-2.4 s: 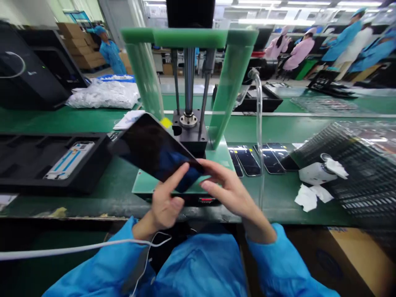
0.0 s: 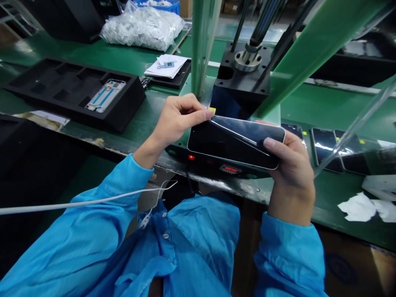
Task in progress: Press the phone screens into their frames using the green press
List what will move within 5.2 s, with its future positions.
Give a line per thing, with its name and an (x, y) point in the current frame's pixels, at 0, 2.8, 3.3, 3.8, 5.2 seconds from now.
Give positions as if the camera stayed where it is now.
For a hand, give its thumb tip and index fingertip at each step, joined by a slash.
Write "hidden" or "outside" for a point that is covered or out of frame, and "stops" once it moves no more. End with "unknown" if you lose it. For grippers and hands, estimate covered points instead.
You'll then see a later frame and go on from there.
black phone with yellow tab: hidden (333, 146) (326, 142) outside (208, 115)
right hand: (261, 139)/(256, 125) (317, 158)/(326, 154) (317, 149)/(325, 147) (348, 190)/outside unknown

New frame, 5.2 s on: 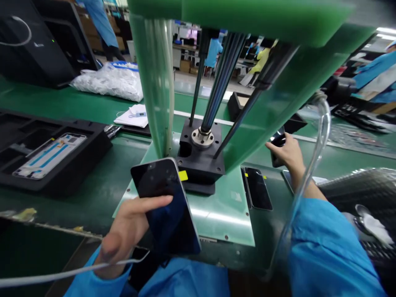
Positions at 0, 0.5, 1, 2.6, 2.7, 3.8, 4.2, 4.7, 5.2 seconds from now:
black phone with yellow tab: hidden hidden hidden hidden hidden (173, 196) (73, 278) (94, 188) (104, 182)
black phone with yellow tab: (166, 208) (166, 253) hidden hidden (247, 262) hidden (189, 187) (183, 169) (190, 181)
black phone with yellow tab: hidden (279, 188) (284, 196) stops
left hand: (101, 241)/(166, 202) (133, 241)/(174, 203) unknown

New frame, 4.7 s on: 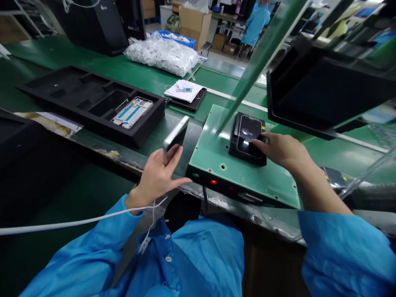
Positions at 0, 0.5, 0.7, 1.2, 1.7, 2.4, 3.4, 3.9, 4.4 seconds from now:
black phone with yellow tab: (176, 139) (177, 133) (194, 142) (253, 170) (256, 175) (258, 165) (267, 174) (257, 168) (262, 162)
black phone with yellow tab: (250, 136) (266, 143) (266, 143) hidden hidden hidden hidden hidden hidden
left hand: (188, 178)/(185, 152) (194, 175)/(189, 142) unknown
right hand: (253, 144)/(258, 142) (271, 202)/(277, 180) (264, 210)/(276, 177) (285, 184)/(276, 182) (280, 180)/(277, 179) (287, 175)/(283, 176) (297, 178)/(291, 178) (305, 181)/(287, 178) (318, 183)/(295, 182)

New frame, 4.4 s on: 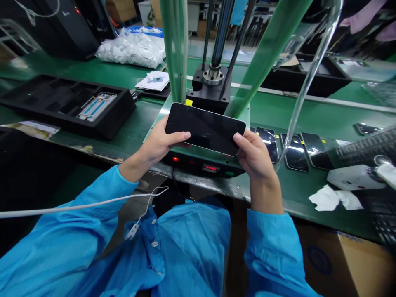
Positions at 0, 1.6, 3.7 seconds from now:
black phone with yellow tab: (205, 130) (74, 77) (74, 98)
black phone with yellow tab: (317, 150) hidden (312, 139)
left hand: (191, 135)/(185, 123) (76, 65)/(67, 77) (146, 153)/(145, 157)
right hand: (235, 134)/(230, 141) (228, 140)/(218, 137) (304, 134)/(321, 132)

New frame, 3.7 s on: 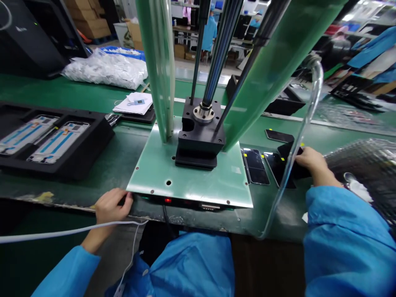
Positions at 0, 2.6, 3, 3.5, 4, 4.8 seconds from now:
black phone with yellow tab: (293, 158) (165, 183) (228, 242) (249, 190) (243, 187) (243, 185)
black phone with yellow tab: (280, 136) (307, 169) (302, 171) (302, 171) (302, 171) hidden
left hand: (130, 192)/(130, 197) (151, 158)/(160, 167) (228, 255)/(235, 244) (184, 192)/(185, 164) (197, 191)/(199, 166) (195, 188)/(198, 166)
right hand: (287, 155)/(302, 155) (288, 158)/(302, 165) (219, 278)/(216, 233) (249, 189)/(245, 168) (243, 185)/(243, 167) (241, 187)/(242, 166)

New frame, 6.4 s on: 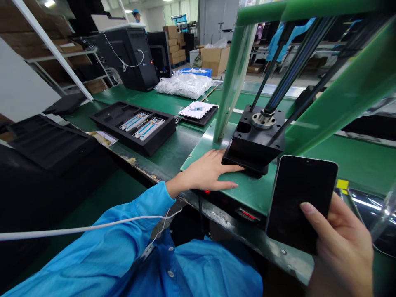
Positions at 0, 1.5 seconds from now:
left hand: (237, 187)/(244, 169) (204, 168)/(215, 161)

